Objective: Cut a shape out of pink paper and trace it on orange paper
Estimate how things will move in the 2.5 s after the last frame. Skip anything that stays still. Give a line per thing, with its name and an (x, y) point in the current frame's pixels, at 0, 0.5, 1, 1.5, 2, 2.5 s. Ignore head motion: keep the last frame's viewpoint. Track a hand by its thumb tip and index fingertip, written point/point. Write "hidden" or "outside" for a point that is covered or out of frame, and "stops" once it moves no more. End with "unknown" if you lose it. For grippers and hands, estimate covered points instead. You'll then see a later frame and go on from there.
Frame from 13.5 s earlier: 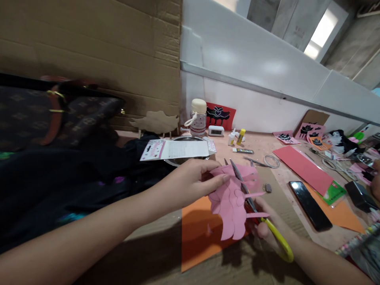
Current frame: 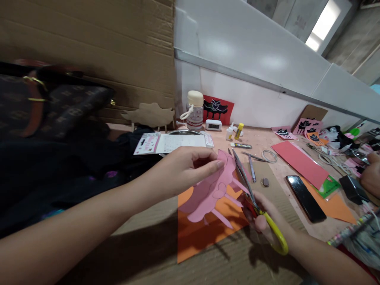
pink paper cutout: (213, 186) (210, 185) (207, 182) (205, 174) (203, 172) (201, 170)
left hand: (224, 163)/(209, 177) (222, 162)/(208, 177) (222, 161)/(209, 174) (220, 159)/(213, 168) (219, 159)/(206, 169) (217, 158)/(207, 166)
right hand: (256, 228)/(238, 204) (258, 229)/(238, 204) (259, 227)/(239, 205) (256, 226)/(238, 206) (251, 224)/(238, 207) (246, 223)/(237, 207)

